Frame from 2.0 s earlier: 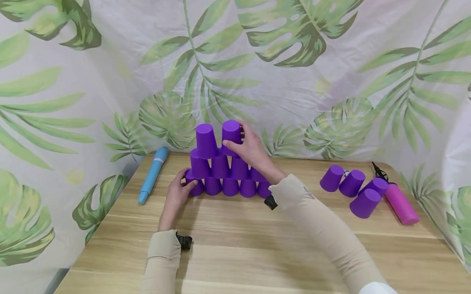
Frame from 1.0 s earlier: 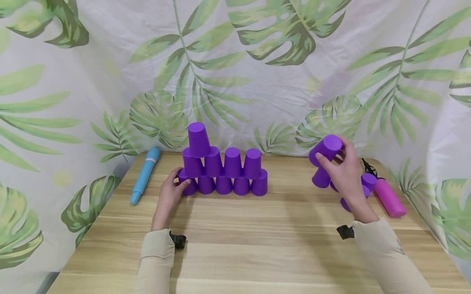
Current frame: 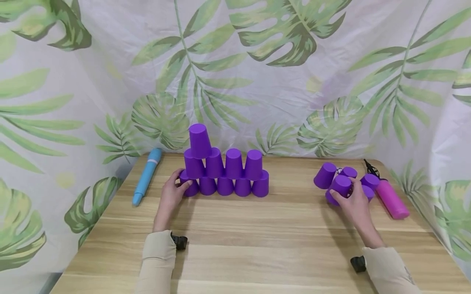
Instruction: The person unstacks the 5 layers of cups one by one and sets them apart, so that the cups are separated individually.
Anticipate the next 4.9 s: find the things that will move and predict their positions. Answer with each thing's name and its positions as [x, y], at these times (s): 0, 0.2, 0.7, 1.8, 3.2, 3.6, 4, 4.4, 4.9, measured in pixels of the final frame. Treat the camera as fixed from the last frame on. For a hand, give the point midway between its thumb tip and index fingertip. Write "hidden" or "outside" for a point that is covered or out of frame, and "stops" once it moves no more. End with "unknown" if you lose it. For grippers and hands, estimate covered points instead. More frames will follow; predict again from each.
purple plastic cup: [200, 140] [200, 140] [200, 140] [200, 140] [200, 140] [201, 140] [200, 140] [205, 137] [251, 148]
right hand: [331, 183] [330, 184] [329, 188] [328, 182] [198, 130] [191, 132] [187, 134] [193, 132] [240, 143]

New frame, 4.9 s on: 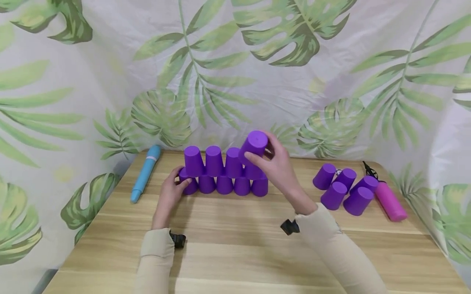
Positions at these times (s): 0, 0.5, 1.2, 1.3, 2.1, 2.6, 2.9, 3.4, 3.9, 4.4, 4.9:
purple plastic cup: [253, 148] [298, 169] [332, 203] [336, 209] [379, 217] [380, 215] stops
right hand: [242, 142] [286, 164] [321, 196] [326, 201] [366, 211] [369, 211] [369, 211] [383, 197] [357, 179] [297, 157] [249, 147]

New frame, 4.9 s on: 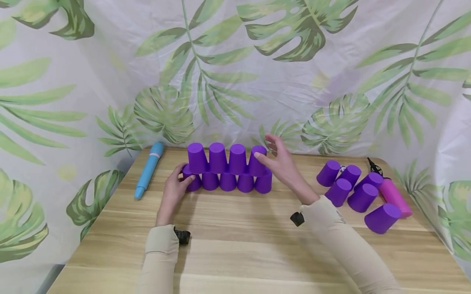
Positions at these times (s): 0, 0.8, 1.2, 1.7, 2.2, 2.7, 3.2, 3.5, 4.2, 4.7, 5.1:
purple plastic cup: [258, 161] [257, 161] [264, 161] [297, 185] [333, 202] [354, 211] [357, 214] stops
right hand: [253, 144] [248, 153] [256, 155] [288, 178] [325, 195] [345, 203] [349, 204] [349, 204] [351, 205] [352, 204] [357, 200]

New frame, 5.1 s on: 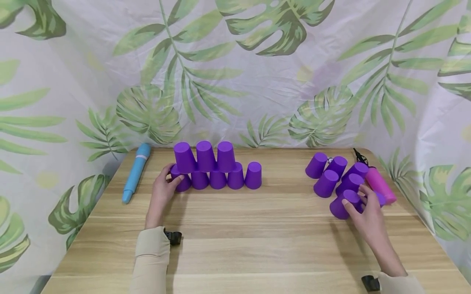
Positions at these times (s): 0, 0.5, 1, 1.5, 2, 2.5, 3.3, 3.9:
purple plastic cup: [226, 156] [226, 156] [226, 156] [226, 156] [226, 157] [227, 156] [291, 150] [305, 172]
right hand: [343, 191] [327, 178] [267, 159] [225, 151] [218, 150] [218, 151] [281, 145] [298, 167]

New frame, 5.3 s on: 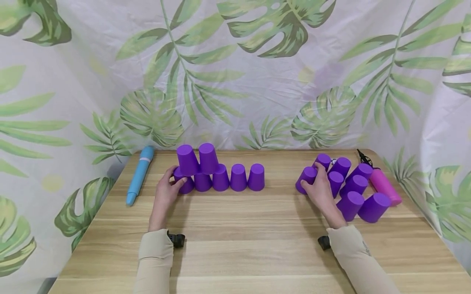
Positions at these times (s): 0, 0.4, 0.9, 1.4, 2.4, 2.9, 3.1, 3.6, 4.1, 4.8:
purple plastic cup: [209, 158] [209, 158] [209, 158] [209, 158] [209, 159] [231, 165] [249, 170] [302, 180] [318, 191] [321, 197]
right hand: [300, 171] [297, 163] [256, 150] [212, 147] [199, 152] [221, 161] [239, 166] [294, 173] [311, 184] [314, 189]

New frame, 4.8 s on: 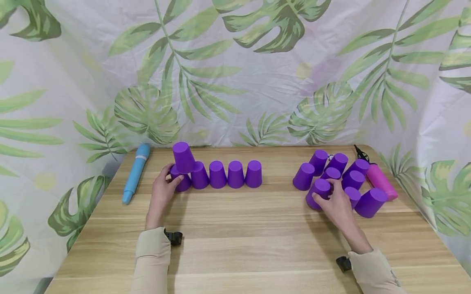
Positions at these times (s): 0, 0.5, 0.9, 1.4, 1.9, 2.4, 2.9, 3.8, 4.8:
purple plastic cup: [184, 158] [184, 158] [184, 158] [184, 158] [184, 158] [184, 158] [183, 157] [183, 154] [273, 174]
right hand: [311, 186] [312, 186] [312, 187] [312, 181] [272, 166] [200, 151] [175, 148] [173, 148] [265, 171]

